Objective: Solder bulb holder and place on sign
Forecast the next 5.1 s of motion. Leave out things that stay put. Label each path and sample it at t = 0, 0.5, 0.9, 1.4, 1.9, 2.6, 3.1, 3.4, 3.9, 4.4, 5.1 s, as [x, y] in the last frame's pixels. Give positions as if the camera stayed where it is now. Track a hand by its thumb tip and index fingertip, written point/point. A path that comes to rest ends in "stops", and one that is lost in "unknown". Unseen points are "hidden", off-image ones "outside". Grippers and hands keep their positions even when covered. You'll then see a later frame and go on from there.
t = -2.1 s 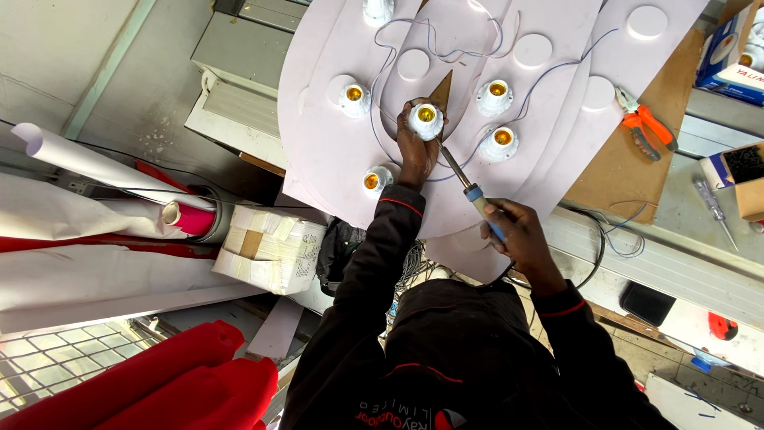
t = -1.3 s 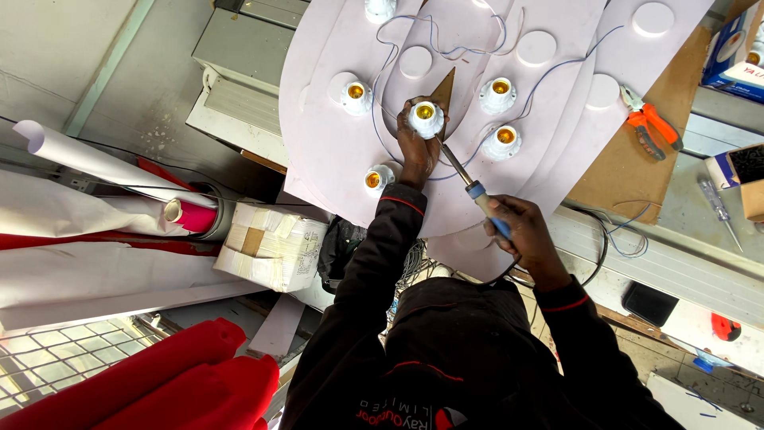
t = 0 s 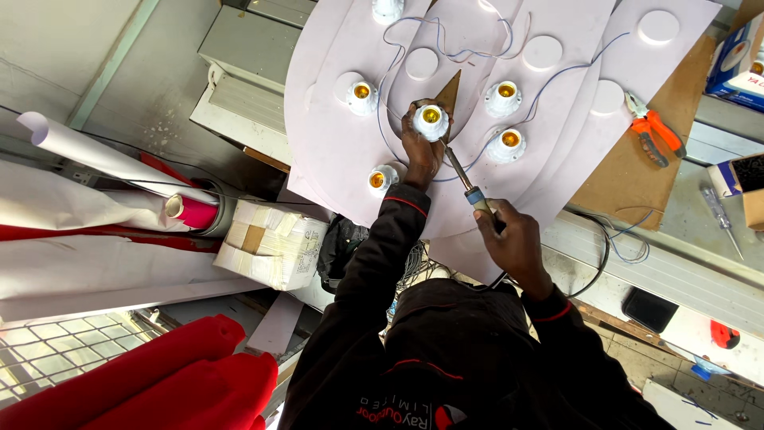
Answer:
left hand: [412, 107]/[431, 102] [414, 107]/[434, 102] [414, 106]/[436, 103] [413, 106]/[434, 101] [412, 106]/[436, 103] [420, 104]/[444, 106] [432, 106]/[444, 104] [421, 105]/[440, 101] [426, 106]/[443, 100] [430, 106]/[444, 105] [431, 102]/[452, 103]
right hand: [480, 213]/[489, 203] [493, 207]/[487, 205] [492, 206]/[484, 207] [479, 215]/[487, 205] [492, 201]/[478, 211] [491, 209]/[480, 213] [473, 213]/[483, 205] [474, 211]/[476, 205] [489, 214]/[476, 217] [481, 222]/[477, 218] [490, 220]/[488, 213]

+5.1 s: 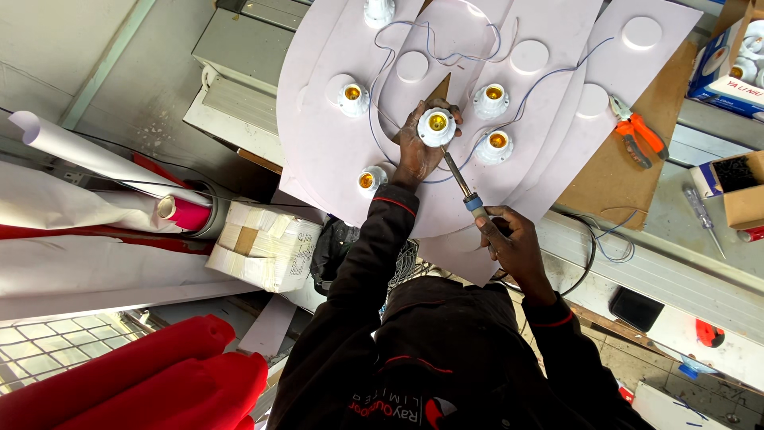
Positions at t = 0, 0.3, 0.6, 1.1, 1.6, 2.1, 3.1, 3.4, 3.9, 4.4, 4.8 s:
soldering iron with blue and beige handle: [473, 202] [475, 200] [475, 199] [473, 200] [471, 203] [502, 191] [512, 129] [497, 136] [511, 143] [505, 151] [493, 155]
white bulb holder with brass socket: [437, 125] [438, 125] [438, 125] [434, 125] [433, 128] [425, 121] [481, 158] [470, 156] [437, 132] [439, 115] [441, 113]
left hand: [424, 103]/[444, 105] [421, 102]/[452, 101] [424, 103]/[452, 101] [419, 104]/[449, 97] [420, 109]/[440, 108] [412, 106]/[432, 103] [484, 181]/[474, 135] [444, 121]/[479, 121] [411, 102]/[463, 99] [421, 96]/[447, 89] [422, 96]/[433, 94]
right hand: [481, 220]/[479, 213] [484, 218]/[482, 211] [484, 217]/[482, 211] [480, 219]/[480, 210] [483, 220]/[474, 216] [518, 208]/[499, 206] [495, 157]/[500, 142] [480, 164]/[496, 142] [504, 170]/[515, 140] [500, 183]/[506, 164] [489, 186]/[494, 168]

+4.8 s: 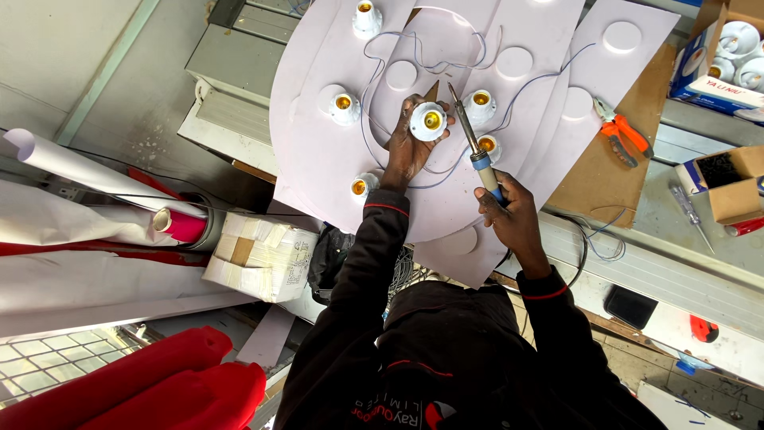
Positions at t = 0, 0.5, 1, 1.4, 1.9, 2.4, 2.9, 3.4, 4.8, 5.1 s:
soldering iron with blue and beige handle: [480, 160] [469, 185] [460, 194] stops
white bulb holder with brass socket: [429, 121] [417, 122] [408, 123] stops
left hand: [410, 105]/[420, 102] [401, 108]/[414, 103] [394, 109]/[417, 99] [390, 108]/[415, 100] [390, 108]/[414, 101] [390, 110]/[410, 104] stops
right hand: [478, 190]/[482, 173] [473, 210]/[477, 196] [466, 216]/[471, 207] [464, 218]/[468, 209] [464, 216]/[466, 208] [464, 212]/[464, 208] [465, 211]/[462, 210] [466, 208]/[457, 209] [454, 214]/[466, 202] [469, 203]/[459, 206]

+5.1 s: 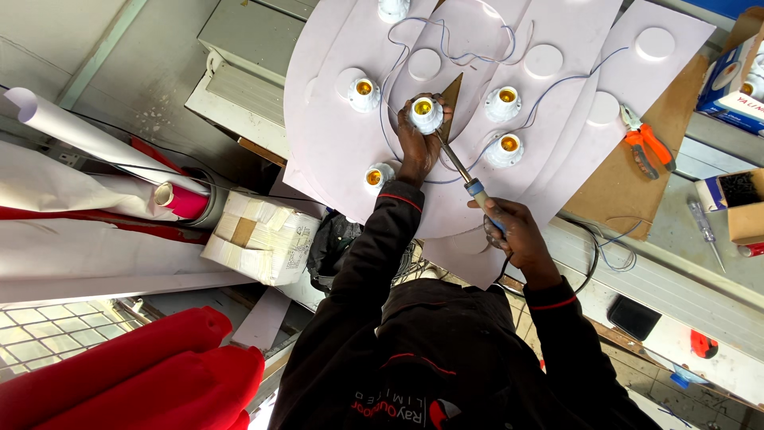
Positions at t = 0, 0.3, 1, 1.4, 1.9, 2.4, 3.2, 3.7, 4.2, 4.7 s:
right hand: [485, 202]/[474, 203] [481, 204]/[473, 204] [489, 197]/[477, 211] [474, 207]/[486, 193] [489, 194]/[467, 206] [480, 200]/[468, 204] [483, 198]/[472, 210] [471, 206]/[473, 197] [470, 204]/[463, 208] [483, 199]/[469, 209]

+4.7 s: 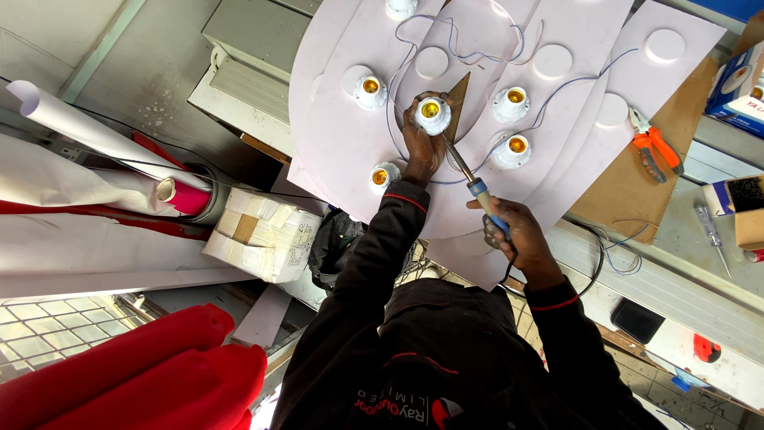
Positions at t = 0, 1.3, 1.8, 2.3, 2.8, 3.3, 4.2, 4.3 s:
soldering iron with blue and beige handle: [477, 186] [480, 190] [498, 193] [541, 128] [543, 127] [541, 124] [567, 128] [565, 129]
white bulb holder with brass socket: [432, 115] [435, 119] [437, 114] [479, 119] [480, 126] [482, 129] [504, 142] [504, 144]
left hand: [416, 100]/[434, 93] [419, 101]/[438, 100] [418, 96]/[429, 97] [456, 90]/[489, 90] [464, 109]/[498, 109] [467, 116]/[500, 110] [517, 157]/[514, 122] [517, 159]/[515, 125]
right hand: [490, 199]/[475, 209] [500, 200]/[487, 219] [504, 219]/[513, 210] [509, 149]/[513, 155] [492, 152]/[515, 140] [489, 155]/[514, 139] [532, 145]/[541, 140] [526, 150]/[537, 143]

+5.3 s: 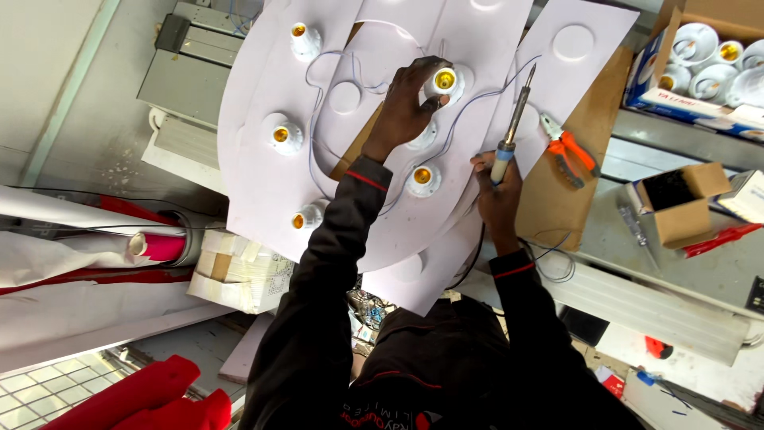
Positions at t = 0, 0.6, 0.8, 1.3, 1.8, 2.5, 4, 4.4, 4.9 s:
white bulb holder with brass socket: [421, 134] [421, 134] [419, 132] [413, 131] [382, 120] [380, 114] outside outside outside
left hand: [439, 96]/[449, 65] [421, 115]/[418, 80] [422, 156]/[419, 116] [412, 148]/[411, 119] [357, 121]/[393, 116] [358, 115]/[394, 115] [440, 5]/outside outside [486, 1]/outside

